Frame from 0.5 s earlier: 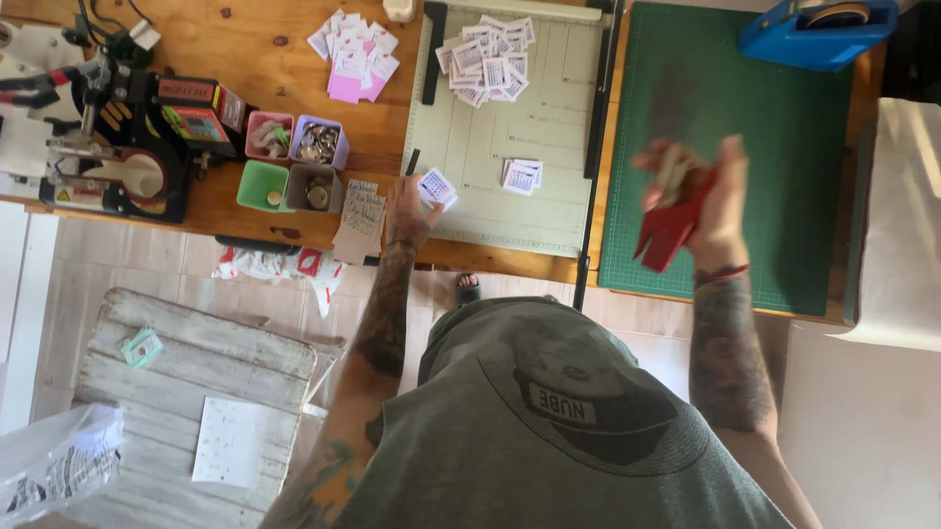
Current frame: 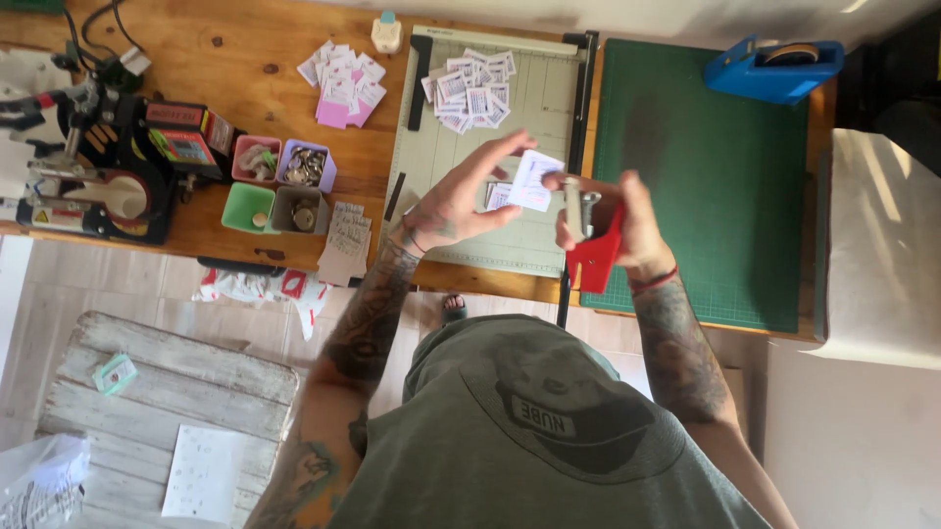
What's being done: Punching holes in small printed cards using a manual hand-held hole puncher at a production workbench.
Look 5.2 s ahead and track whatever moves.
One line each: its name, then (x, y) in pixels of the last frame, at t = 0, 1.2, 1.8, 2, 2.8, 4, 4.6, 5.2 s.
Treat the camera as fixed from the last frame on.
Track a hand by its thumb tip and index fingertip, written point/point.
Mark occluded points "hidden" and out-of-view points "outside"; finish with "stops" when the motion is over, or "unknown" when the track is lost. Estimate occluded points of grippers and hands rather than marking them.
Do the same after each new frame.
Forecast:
red plier-style hand punch: (593, 235) (670, 86) (652, 87) (650, 89) (647, 91) (748, 123) (676, 240) (573, 239)
small printed calendar card: (535, 179) (599, 181) (600, 185) (603, 188) (604, 188) (525, 204) (510, 199) (510, 199)
small printed calendar card: hidden (426, 217) (426, 217) (426, 217) (426, 217) (426, 217) (426, 214) (513, 190)
left hand: (522, 207)/(525, 133) (570, 171)/(591, 174) (571, 176)/(593, 178) (574, 180)/(594, 180) (576, 178)/(597, 179) (513, 189)/(521, 193) (427, 223)/(411, 206) (503, 211)/(510, 166)
right hand: (634, 177)/(545, 184) outside outside outside outside (888, 59)/(797, 16) (746, 200)/(689, 190) (588, 182)/(528, 189)

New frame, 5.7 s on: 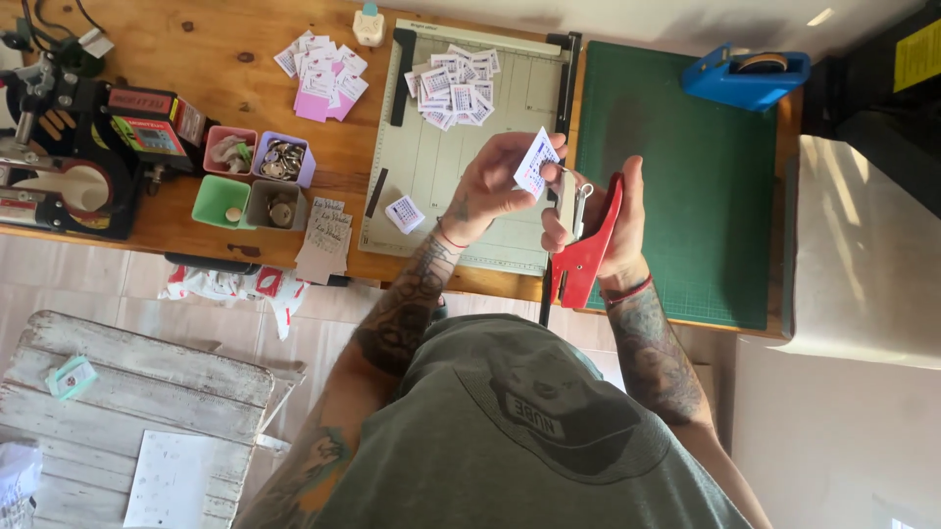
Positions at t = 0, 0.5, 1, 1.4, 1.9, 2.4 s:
red plier-style hand punch: (584, 242) (707, 132) (621, 105) (619, 106) (614, 106) (646, 122)
small printed calendar card: (537, 162) (563, 178) (581, 188) (585, 186) (572, 183) (567, 197)
left hand: (539, 201)/(540, 136) (531, 181)/(569, 165) (553, 186)/(576, 184) (556, 186)/(580, 182) (549, 183)/(567, 173) (547, 196)/(560, 193)
right hand: (640, 167)/(549, 173) (861, 64)/(745, 46) outside/(613, 36) outside/(617, 34) outside/(630, 42) (760, 43)/(650, 16)

